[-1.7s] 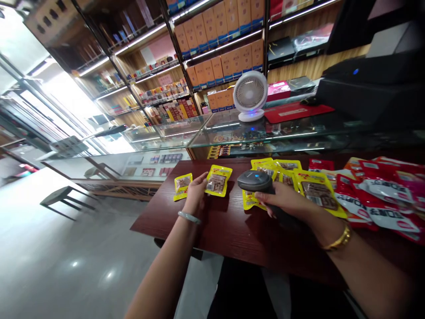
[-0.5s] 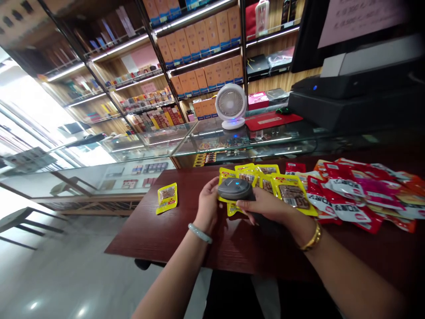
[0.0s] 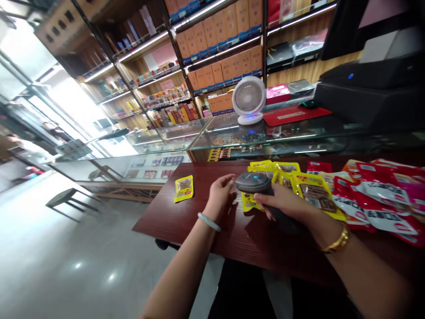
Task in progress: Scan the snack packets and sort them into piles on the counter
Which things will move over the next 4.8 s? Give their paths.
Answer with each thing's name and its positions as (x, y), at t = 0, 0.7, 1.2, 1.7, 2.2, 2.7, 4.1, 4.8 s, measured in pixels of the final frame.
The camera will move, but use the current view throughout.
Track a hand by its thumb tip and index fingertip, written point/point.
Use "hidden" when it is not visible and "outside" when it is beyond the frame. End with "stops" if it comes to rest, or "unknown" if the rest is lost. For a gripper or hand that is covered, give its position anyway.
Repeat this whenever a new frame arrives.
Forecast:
black barcode scanner: (259, 187) (257, 189) (257, 189) (258, 188) (264, 216) (294, 236) (265, 222) (252, 222)
yellow snack packet: (183, 188) (200, 189) (218, 191) (221, 194) (218, 199) hidden (219, 210) (191, 188)
left hand: (227, 180)/(226, 175) (197, 194)/(189, 184) (218, 197)/(209, 194) (222, 200)/(214, 198) (217, 205)/(211, 201) unknown
right hand: (251, 196)/(260, 203) (250, 199)/(260, 206) (250, 198)/(259, 204) (251, 197)/(260, 204) (251, 227)/(259, 228) (276, 249)/(282, 245) (250, 236)/(261, 240) (237, 237)/(249, 241)

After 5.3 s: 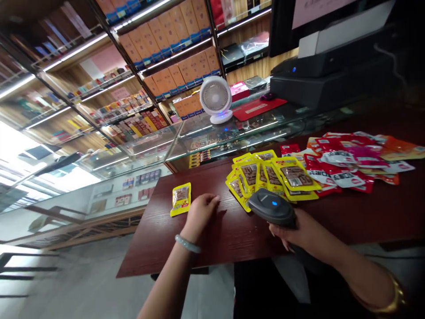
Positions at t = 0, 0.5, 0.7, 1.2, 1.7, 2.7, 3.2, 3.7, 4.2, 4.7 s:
black barcode scanner: (276, 211) (284, 212) (279, 214) (272, 217) (278, 217) (293, 218) (278, 217) (266, 235) (267, 230) (272, 228)
yellow snack packet: (236, 189) (233, 192) (228, 208) (222, 213) (183, 197) stops
yellow snack packet: hidden hidden hidden hidden (237, 175) (233, 196) (230, 210) (226, 209) (205, 206) (192, 197)
left hand: (217, 197)/(216, 200) (226, 192)/(222, 193) (217, 206)/(213, 206) (210, 210)/(206, 211) (172, 193)/(168, 195) unknown
right hand: (264, 230)/(274, 231) (271, 230)/(277, 228) (268, 236)/(275, 231) (263, 237)/(273, 236) (270, 237)/(274, 233) (283, 237)/(287, 233) (268, 238)/(276, 235) (261, 261)/(265, 253) (263, 254)/(268, 248) (266, 250)/(268, 241)

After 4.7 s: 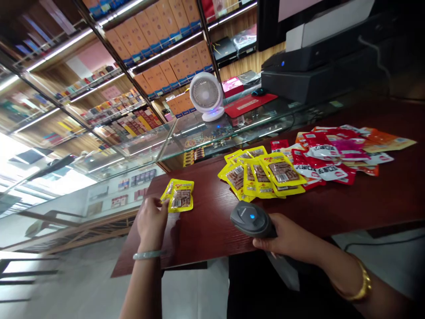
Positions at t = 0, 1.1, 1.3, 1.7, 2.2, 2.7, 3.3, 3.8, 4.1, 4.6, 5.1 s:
black barcode scanner: (256, 222) (274, 208) (273, 210) (271, 212) (273, 213) (277, 213) (263, 222) (266, 222) (266, 221) (273, 216) (282, 213)
yellow snack packet: (236, 177) (233, 198) (216, 200) (180, 196) (181, 196) (181, 196) (181, 196) hidden hidden hidden hidden
yellow snack packet: (181, 196) (191, 197) (191, 197) (191, 197) hidden hidden hidden hidden hidden hidden hidden
yellow snack packet: hidden hidden hidden (228, 173) (228, 173) (228, 174) (218, 199) (197, 188) (179, 191) (196, 183) (196, 183)
left hand: (171, 199)/(164, 203) (230, 206)/(226, 205) (211, 207)/(205, 205) (173, 203)/(168, 203) (212, 182)/(205, 177) (223, 175)/(219, 177) (202, 200)/(196, 203) (185, 199)/(180, 203) (178, 201)/(171, 203) (230, 191)/(223, 184) (239, 181)/(236, 184)
right hand: (249, 244)/(253, 236) (264, 225)/(273, 225) (263, 228)/(271, 226) (261, 229)/(269, 227) (263, 231)/(271, 226) (267, 231)/(273, 228) (256, 242)/(261, 237) (257, 243)/(261, 239) (258, 242)/(262, 239) (264, 235)/(272, 232) (274, 232)/(279, 230)

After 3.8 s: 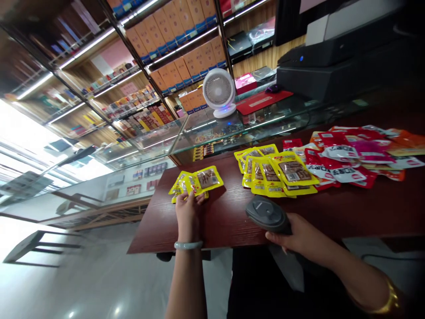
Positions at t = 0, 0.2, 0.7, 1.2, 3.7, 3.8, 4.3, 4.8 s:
black barcode scanner: (272, 217) (272, 216) (280, 212) (289, 210) (289, 207) (289, 207) (280, 205) (281, 206)
yellow snack packet: (206, 180) (190, 182) (207, 174) (207, 174) (207, 174) (207, 174) (207, 174) hidden
yellow snack packet: hidden hidden (249, 169) (248, 173) (236, 174) stops
yellow snack packet: hidden hidden (260, 174) (260, 174) hidden (249, 195) (244, 201) (209, 180)
left hand: (194, 190)/(188, 194) (188, 192)/(181, 193) (237, 185)/(230, 179) (247, 177)/(244, 179) unknown
right hand: (262, 235)/(266, 233) (263, 234)/(267, 233) (269, 229)/(277, 227) (279, 227)/(285, 226) (278, 223)/(284, 222) (278, 222)/(285, 223) (269, 219)/(273, 217) (271, 221)/(274, 218)

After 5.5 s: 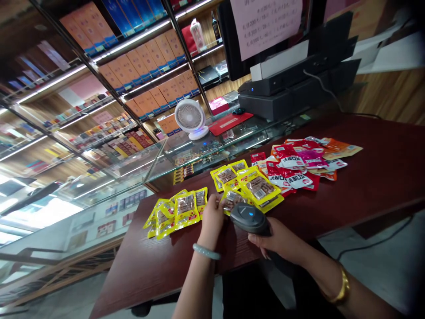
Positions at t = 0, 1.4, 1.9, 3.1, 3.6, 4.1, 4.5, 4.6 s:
black barcode scanner: (253, 222) (252, 219) (249, 183) (227, 173) (233, 172) stops
yellow snack packet: (230, 201) (186, 202) stops
yellow snack packet: (225, 176) (225, 176) (225, 176) (208, 179) (190, 186) (199, 185) stops
left hand: (223, 200)/(222, 203) (215, 186)/(213, 189) (226, 183)/(221, 183) (203, 180)/(203, 179) (194, 179)/(187, 174) (216, 183)/(209, 174) (223, 180)/(222, 180) (227, 179)/(226, 181)
right hand: (245, 238)/(253, 237) (244, 233)/(250, 235) (240, 194)/(250, 197) (218, 178)/(228, 181) (222, 172)/(231, 177) stops

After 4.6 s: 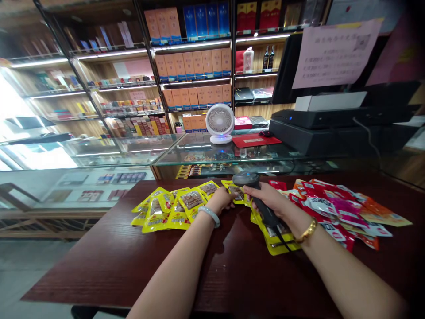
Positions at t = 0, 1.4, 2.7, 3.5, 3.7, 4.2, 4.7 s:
black barcode scanner: (252, 187) (264, 184) (269, 178) (260, 182) (264, 180) (264, 178) (248, 190)
yellow snack packet: (235, 192) (219, 186) (219, 186) (219, 186) hidden hidden hidden
yellow snack packet: hidden (251, 189) (240, 179) (198, 187) (193, 190) (193, 190) hidden
yellow snack packet: hidden hidden (275, 223) (275, 223) (275, 223) (256, 205) (222, 185)
left hand: (239, 194)/(236, 196) (245, 200)/(240, 197) (234, 184)/(228, 186) (191, 178)/(188, 168) (236, 187)/(236, 187) (237, 186)/(234, 190) (207, 175)/(205, 178)
right hand: (240, 186)/(248, 197) (250, 182)/(256, 187) (256, 176)/(261, 185) (251, 184)/(255, 190) (254, 181)/(257, 187) (254, 180)/(259, 188) (239, 197)/(249, 204)

